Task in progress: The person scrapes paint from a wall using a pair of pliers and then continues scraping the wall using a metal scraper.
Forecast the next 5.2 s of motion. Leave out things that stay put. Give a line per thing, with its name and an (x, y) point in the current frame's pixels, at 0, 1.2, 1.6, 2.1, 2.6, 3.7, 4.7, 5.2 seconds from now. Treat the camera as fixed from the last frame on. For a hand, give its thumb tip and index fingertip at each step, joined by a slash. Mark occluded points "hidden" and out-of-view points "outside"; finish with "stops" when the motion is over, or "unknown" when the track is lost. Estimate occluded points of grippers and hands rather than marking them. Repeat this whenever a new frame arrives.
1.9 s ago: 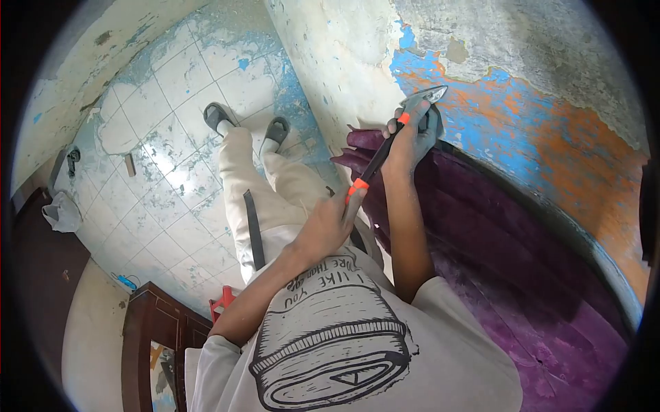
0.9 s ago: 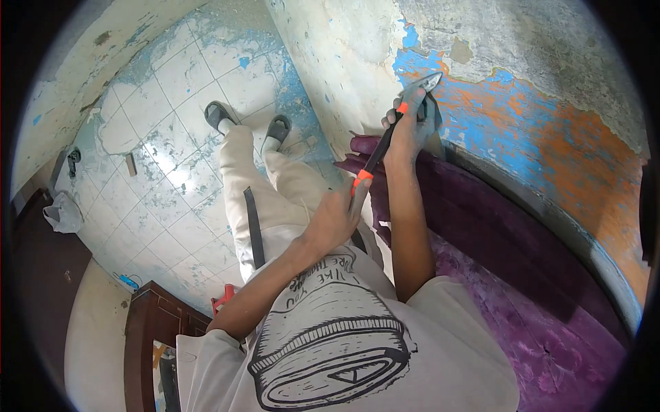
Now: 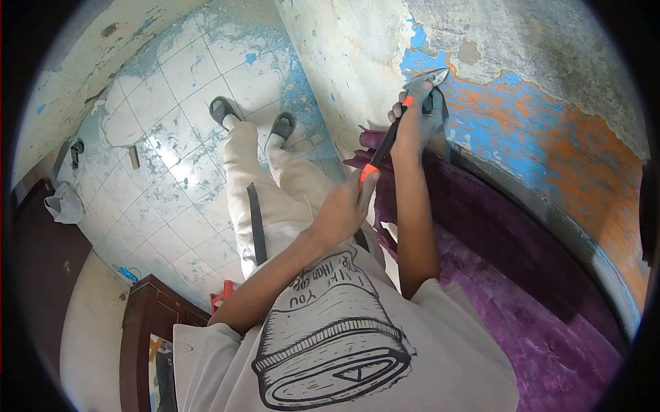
metal scraper with black and orange handle: (388, 139) (387, 136) (385, 137) (384, 138) (383, 145) (379, 141) (372, 137) (363, 127)
left hand: (374, 182)/(362, 188) (371, 178)/(359, 189) (369, 179)/(357, 183) (365, 176)/(354, 185) (365, 180)/(355, 190) (364, 173)/(352, 189) (355, 169)/(341, 181) (353, 159)/(337, 174)
right hand: (428, 84)/(417, 86) (426, 84)/(418, 85) (422, 85)/(414, 87) (424, 89)/(416, 90) (424, 94)/(415, 94) (415, 89)/(409, 89) (409, 88)/(402, 90) (398, 79)/(395, 81)

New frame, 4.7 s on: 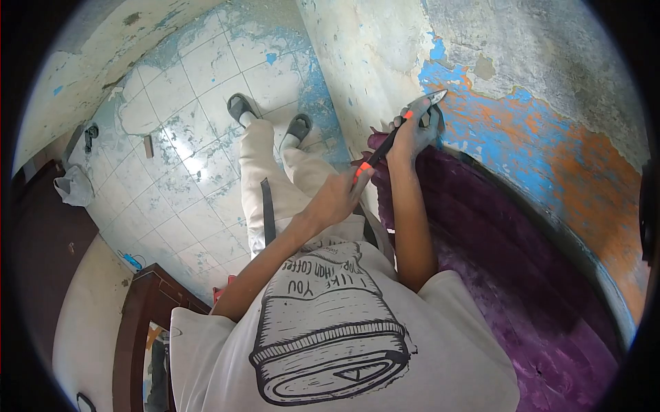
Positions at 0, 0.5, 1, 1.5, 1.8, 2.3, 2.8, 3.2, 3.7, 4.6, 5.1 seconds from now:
metal scraper with black and orange handle: (388, 143) (380, 133) (389, 140) (416, 162) (409, 184) (437, 175) (423, 187) (460, 188) (475, 172) (448, 178) (440, 164)
left hand: (370, 173)/(355, 184) (369, 163)/(352, 177) (376, 167)/(367, 190) (401, 165)/(389, 175) (413, 129)/(402, 145) (440, 115)/(432, 129) (426, 143)/(416, 152) (471, 128)/(458, 129) (474, 121)/(472, 115) (462, 129)/(460, 122) (458, 121)/(458, 112)
right hand: (426, 99)/(420, 100) (416, 89)/(413, 90) (413, 94)/(414, 94) (419, 149)/(411, 141) (413, 174)/(410, 157) (438, 223)/(448, 191) (432, 228)/(433, 206) (456, 242)/(462, 208) (457, 249)/(485, 217) (449, 216)/(434, 228) (427, 188)/(421, 210)

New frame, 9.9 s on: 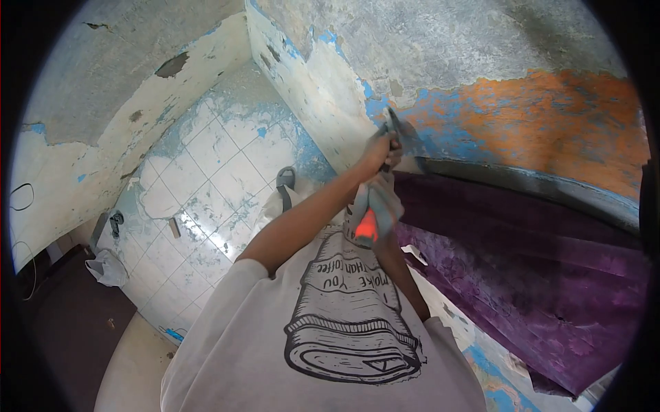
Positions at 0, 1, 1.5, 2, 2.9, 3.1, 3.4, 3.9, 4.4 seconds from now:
right hand: (358, 187)/(366, 205) (346, 182)/(352, 200) (347, 182)/(353, 200) (365, 175)/(371, 198) (354, 178)/(361, 197) (352, 180)/(359, 200) (353, 177)/(360, 196) (346, 178)/(354, 197) (353, 176)/(359, 198)

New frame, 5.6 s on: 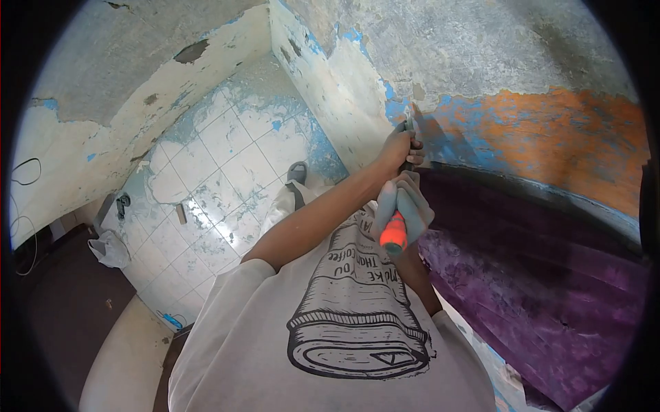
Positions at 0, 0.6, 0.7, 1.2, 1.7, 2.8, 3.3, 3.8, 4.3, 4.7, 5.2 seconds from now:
metal scraper with black and orange handle: (406, 169) (413, 169) (412, 166) (411, 171) (406, 162) (414, 157) (414, 164) (417, 164) (408, 155) (415, 165) (410, 166)
right hand: (384, 180)/(390, 202) (387, 182)/(394, 201) (387, 179)/(394, 199) (385, 182)/(393, 204) (382, 176)/(393, 198) (402, 167)/(411, 192) (397, 169)/(404, 194) (396, 171)/(403, 195) (392, 164)/(399, 186) (402, 171)/(406, 195) (389, 175)/(393, 199)

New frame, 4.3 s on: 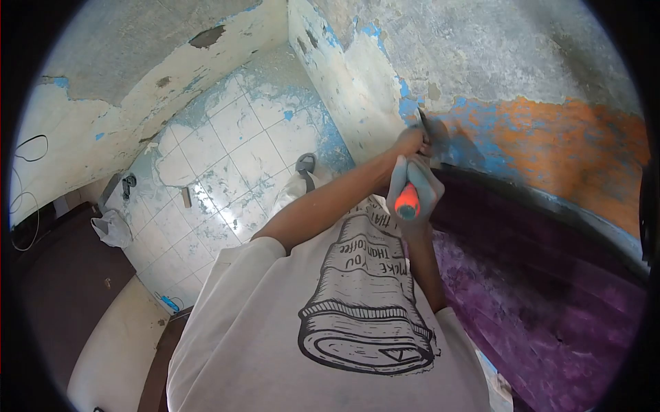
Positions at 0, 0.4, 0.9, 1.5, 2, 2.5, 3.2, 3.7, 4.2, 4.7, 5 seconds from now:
metal scraper with black and orange handle: (420, 154) (426, 165) (421, 165) (420, 160) (425, 163) (428, 161) (424, 157) (422, 157) (425, 161) (432, 163) (430, 157)
right hand: (403, 162)/(408, 184) (412, 170)/(415, 194) (399, 173)/(402, 197) (402, 169)/(405, 194) (409, 172)/(411, 198) (414, 169)/(417, 193) (412, 164)/(414, 189) (404, 164)/(409, 189) (409, 169)/(412, 194) (421, 170)/(419, 190) (415, 171)/(420, 193)

